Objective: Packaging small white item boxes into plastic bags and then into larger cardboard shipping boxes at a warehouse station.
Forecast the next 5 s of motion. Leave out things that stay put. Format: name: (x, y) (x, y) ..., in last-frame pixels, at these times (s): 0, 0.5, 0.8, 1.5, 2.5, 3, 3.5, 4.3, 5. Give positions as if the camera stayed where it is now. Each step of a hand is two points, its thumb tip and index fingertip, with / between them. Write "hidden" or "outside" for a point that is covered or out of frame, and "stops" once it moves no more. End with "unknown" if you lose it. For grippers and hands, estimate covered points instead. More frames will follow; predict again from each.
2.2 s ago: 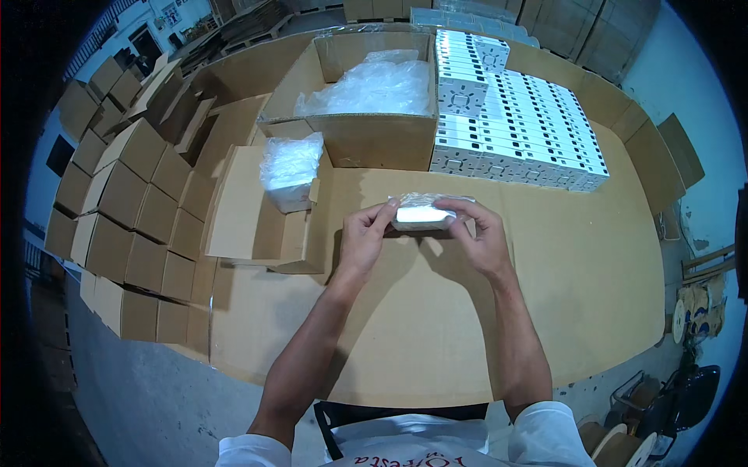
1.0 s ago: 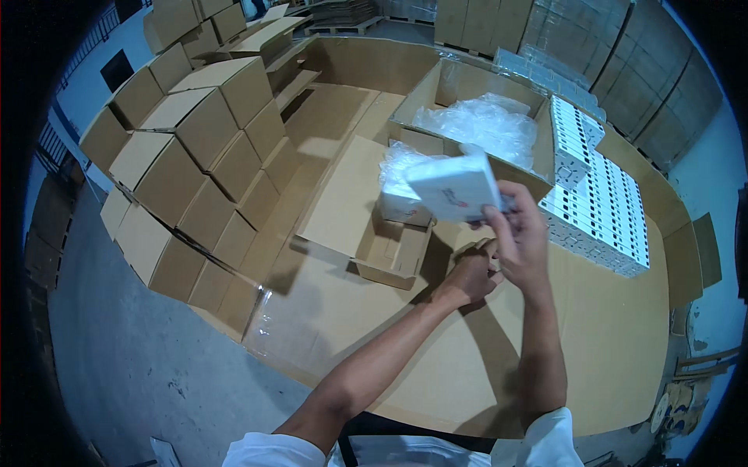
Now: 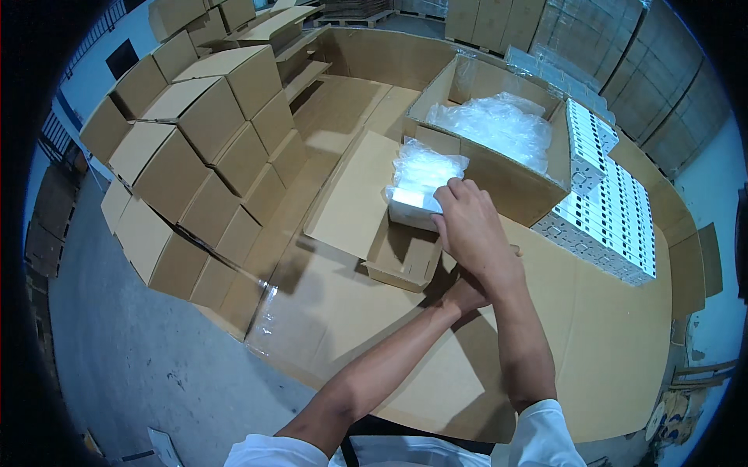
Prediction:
white box in plastic bag: (415, 207) (414, 203) (417, 203) (430, 191) stops
small white box with logo: (609, 140) (609, 140) (609, 140) (609, 140) (624, 127) (617, 130) (638, 150) (555, 236) (554, 251)
left hand: (518, 281)/(517, 254) (518, 276)/(516, 248) (521, 277)/(522, 251) (526, 274)/(527, 249) (574, 255)/(579, 234) (578, 254)/(581, 233) (562, 263)/(564, 241) (547, 231)/(548, 238) (542, 253)/(544, 232)
right hand: (440, 219)/(441, 201) (437, 214)/(440, 200) (440, 213)/(444, 203) (452, 223)/(461, 222) (644, 133)/(647, 121) (632, 140)/(637, 127) (649, 161)/(653, 151) (578, 261)/(587, 244) (571, 265)/(583, 252)

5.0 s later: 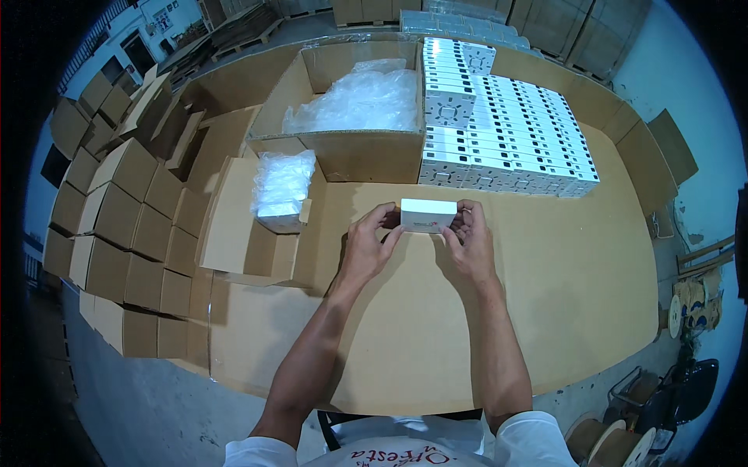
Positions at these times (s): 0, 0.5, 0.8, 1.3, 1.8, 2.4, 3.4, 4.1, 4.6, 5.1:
clear plastic bag: hidden hidden hidden hidden hidden (413, 203) (422, 249) (397, 307) (393, 307) (396, 290)
left hand: (398, 227)/(394, 205) (409, 197)/(392, 166) (420, 79)/(407, 61) (399, 102)/(393, 94) (382, 60)/(375, 57) (385, 202)/(375, 186) (386, 239)/(384, 229) (392, 281)/(397, 249) (368, 263)/(370, 252) (381, 272)/(378, 231)
right hand: (442, 227)/(453, 207) (443, 230)/(458, 198) (460, 235)/(478, 192) (484, 230)/(498, 191) (470, 244)/(486, 206) (465, 247)/(480, 222) (455, 231)/(459, 225) (412, 272)/(407, 271) (415, 274)/(419, 276) (419, 271)/(430, 272)

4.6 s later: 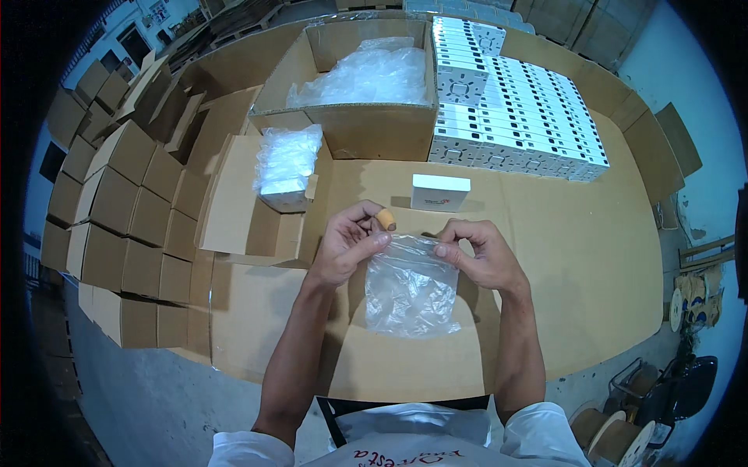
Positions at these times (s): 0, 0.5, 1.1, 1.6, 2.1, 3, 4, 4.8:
small white box with logo: (441, 193) (441, 193) (441, 193) (444, 188) (465, 168) (448, 196) (412, 201) (415, 232)
clear plastic bag: (411, 286) (414, 267) (419, 236) (419, 231) (418, 232) (417, 237) (409, 232) (415, 225)
left hand: (384, 237)/(386, 226) (399, 248)/(395, 203) (411, 264)/(409, 224) (411, 256)/(409, 223) (408, 255)/(405, 221) (408, 253)/(405, 221) (399, 215)/(400, 205) (385, 201)/(399, 201)
right hand: (435, 250)/(438, 252) (439, 247)/(450, 248) (455, 238)/(454, 220) (458, 207)/(457, 184) (485, 189)/(498, 179) (479, 204)/(493, 192) (440, 211)/(444, 202) (453, 203)/(455, 200)

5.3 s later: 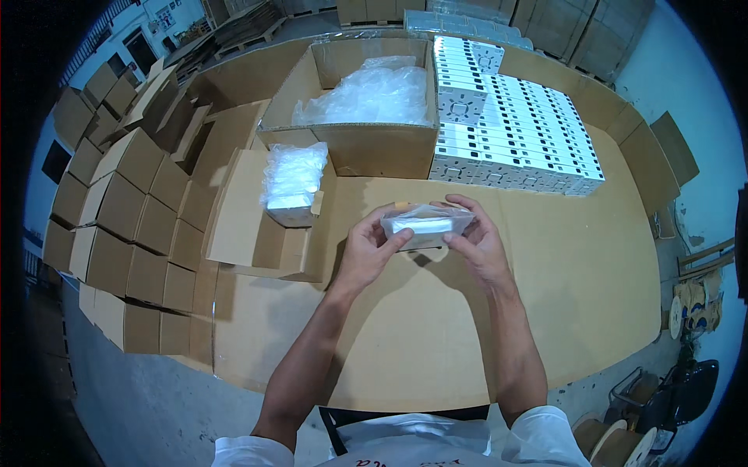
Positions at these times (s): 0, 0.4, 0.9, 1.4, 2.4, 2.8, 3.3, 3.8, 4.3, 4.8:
small white box with logo: (423, 232) (429, 253) (427, 243) (426, 236) (427, 244) (442, 233) (302, 208) (289, 233) (292, 226) (287, 226)
clear plastic bag: (425, 226) (429, 257) (428, 238) (425, 233) (427, 244) (442, 231) (301, 205) (290, 233) (292, 225) (287, 225)
left hand: (405, 226)/(406, 206) (405, 259)/(416, 247) (404, 231)/(414, 237) (392, 215)/(409, 227) (399, 254)/(402, 236) (388, 276)/(387, 255) (387, 285)/(390, 267) (388, 281)/(387, 262) (389, 279)/(390, 260) (391, 269)/(388, 249)
right hand: (449, 225)/(449, 204) (455, 264)/(442, 252) (451, 238)/(445, 230) (453, 234)/(440, 224) (428, 256)/(429, 241) (438, 252)/(437, 240) (279, 234)/(279, 215) (263, 243)/(257, 226) (275, 241)/(270, 225) (275, 237)/(270, 228)

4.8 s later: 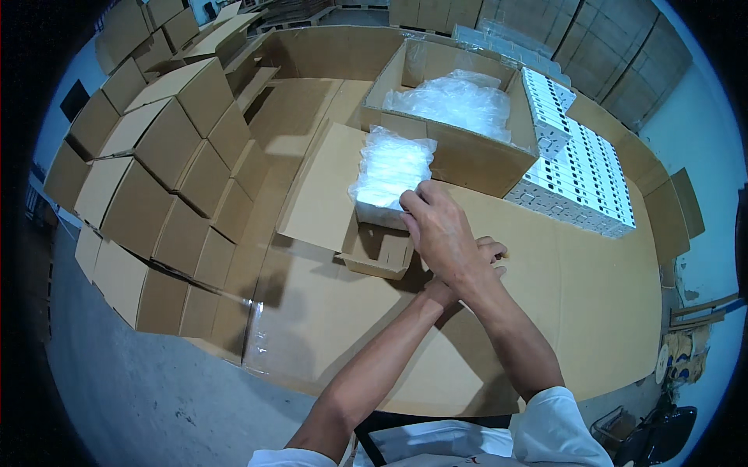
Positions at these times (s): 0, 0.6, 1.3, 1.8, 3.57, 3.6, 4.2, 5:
small white box with logo: (382, 210) (402, 204) stops
clear plastic bag: (382, 209) (401, 203) stops
small white box with logo: (565, 99) (565, 99) (565, 99) (572, 89) (528, 236) (527, 234) (525, 237) (534, 236)
left hand: (502, 273)/(501, 254) (521, 267)/(521, 250) (550, 249)/(551, 233) (557, 238)/(558, 223) (526, 241)/(512, 205) (525, 241)/(513, 204) (522, 248)/(514, 211) (545, 88)/(539, 74)
right hand: (407, 218)/(408, 208) (445, 231)/(445, 200) (613, 126)/(618, 106) (593, 100)/(597, 80) (553, 253)/(560, 241) (552, 252)/(561, 240) (544, 254)/(556, 240) (558, 247)/(572, 221)

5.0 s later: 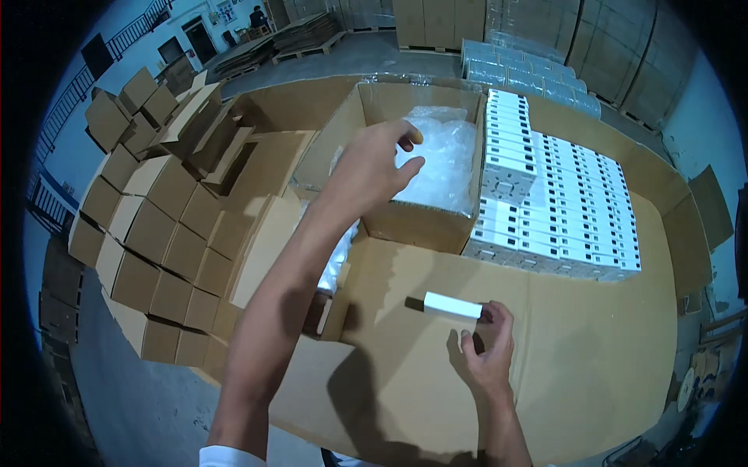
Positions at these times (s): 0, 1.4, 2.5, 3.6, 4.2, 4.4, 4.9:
clear plastic bag: hidden (436, 191) (445, 354) (409, 403) (407, 407) (414, 405) (429, 376)
left hand: (420, 155)/(414, 136) (390, 196)/(409, 184) (419, 354)/(427, 345) (414, 380)/(416, 367) (408, 372)/(412, 360) (407, 371)/(409, 359) (424, 397)/(424, 345)
right hand: (467, 334)/(493, 303) (478, 357)/(501, 331) (474, 358)/(480, 355) (441, 385)/(442, 380) (440, 386)/(440, 383) (436, 388)/(438, 382) (455, 390)/(455, 385)

